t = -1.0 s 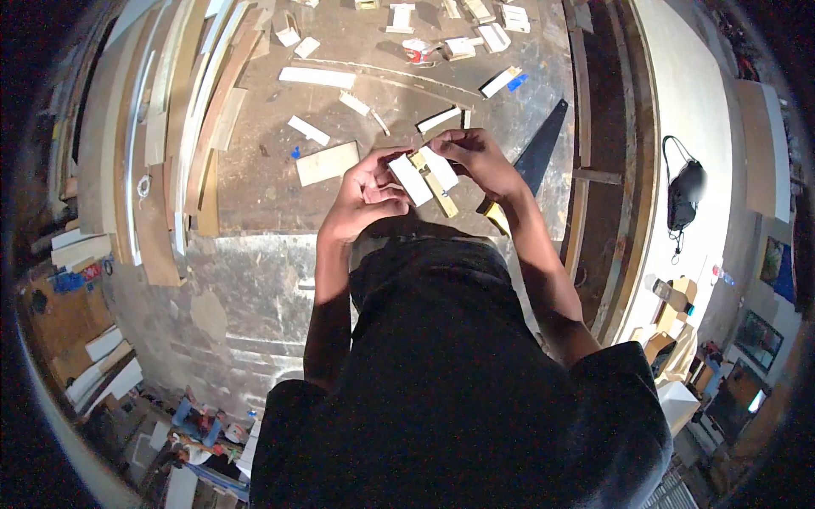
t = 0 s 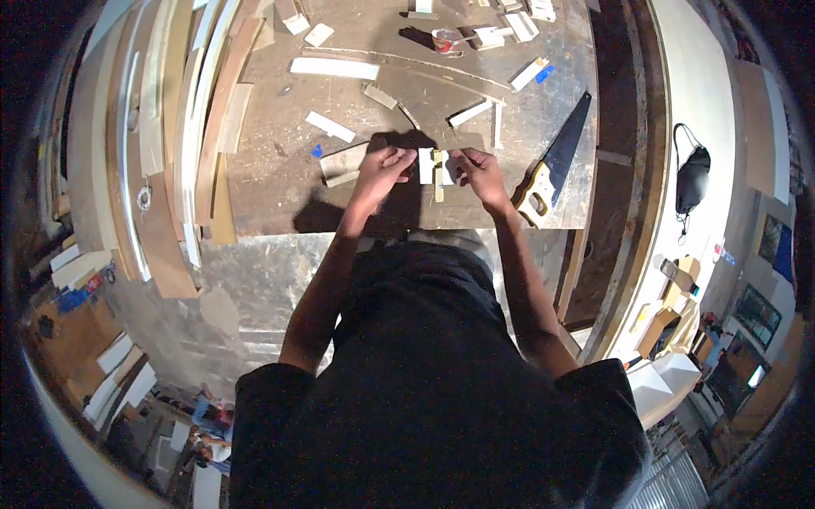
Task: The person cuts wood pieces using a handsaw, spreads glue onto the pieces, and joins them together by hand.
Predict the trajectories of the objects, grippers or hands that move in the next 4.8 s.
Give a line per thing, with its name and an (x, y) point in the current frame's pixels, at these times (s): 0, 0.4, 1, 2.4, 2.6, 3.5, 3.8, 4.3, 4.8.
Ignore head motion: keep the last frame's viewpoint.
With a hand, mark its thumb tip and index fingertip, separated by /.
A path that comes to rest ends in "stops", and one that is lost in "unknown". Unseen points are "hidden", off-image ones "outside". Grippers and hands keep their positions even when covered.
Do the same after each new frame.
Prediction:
thin white wood strip: (498, 125) (498, 125) (499, 121) (463, 150) (460, 151) (450, 146) (449, 145) (451, 146) (469, 158)
left hand: (411, 152)/(413, 154) (430, 163)/(417, 164) (434, 164)/(418, 160) (439, 169)/(437, 167) (433, 163)/(432, 157) (436, 138)/(434, 125) (447, 142)/(448, 132) (453, 143)/(454, 140) (463, 154)/(461, 146)
right hand: (453, 154)/(447, 162) (450, 162)/(451, 164) (496, 135)/(507, 136) (463, 153)/(462, 154) (468, 149)/(464, 146) (462, 158)/(458, 155) (460, 160)/(453, 160) (457, 164)/(455, 170) (473, 176)/(467, 174)

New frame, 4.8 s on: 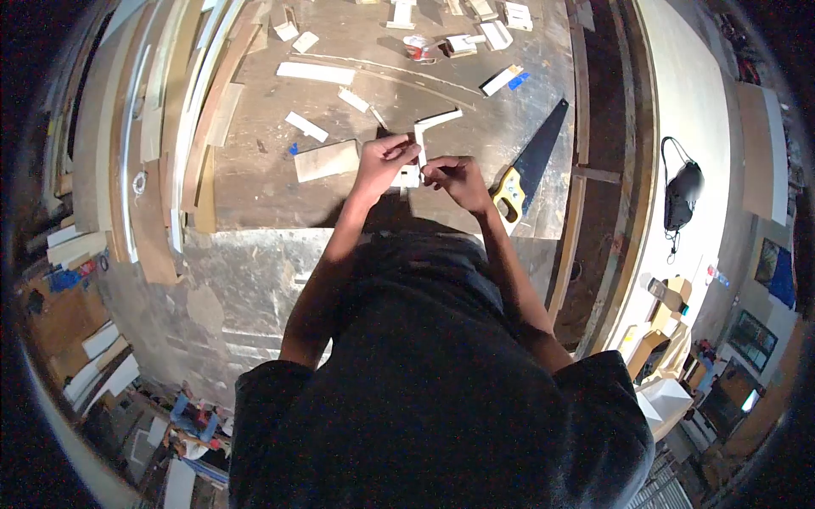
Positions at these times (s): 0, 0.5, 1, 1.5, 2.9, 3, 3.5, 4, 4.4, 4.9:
thin white wood strip: (422, 151) (423, 164) (422, 168) (421, 163) (559, 179) (571, 181) (575, 181) (575, 184) (581, 184) (583, 182)
handsaw with yellow handle: (532, 164) (532, 164) (532, 164) (532, 164) (621, 200) (616, 191) (590, 180) (588, 179) (634, 196) (611, 198)
left hand: (417, 149)/(418, 142) (424, 154)/(423, 148) (424, 159)/(423, 156) (419, 153)/(419, 146) (552, 176)/(548, 173) (565, 181)/(563, 178) (568, 155)/(563, 145) stops
right hand: (427, 171)/(422, 169) (445, 143)/(437, 138) (439, 134)/(434, 135) (434, 171)/(430, 157) (603, 226)/(605, 223) (605, 208)/(605, 207) (580, 186)/(585, 190) (581, 184)/(584, 191) (645, 213)/(643, 222) (620, 232)/(614, 233)

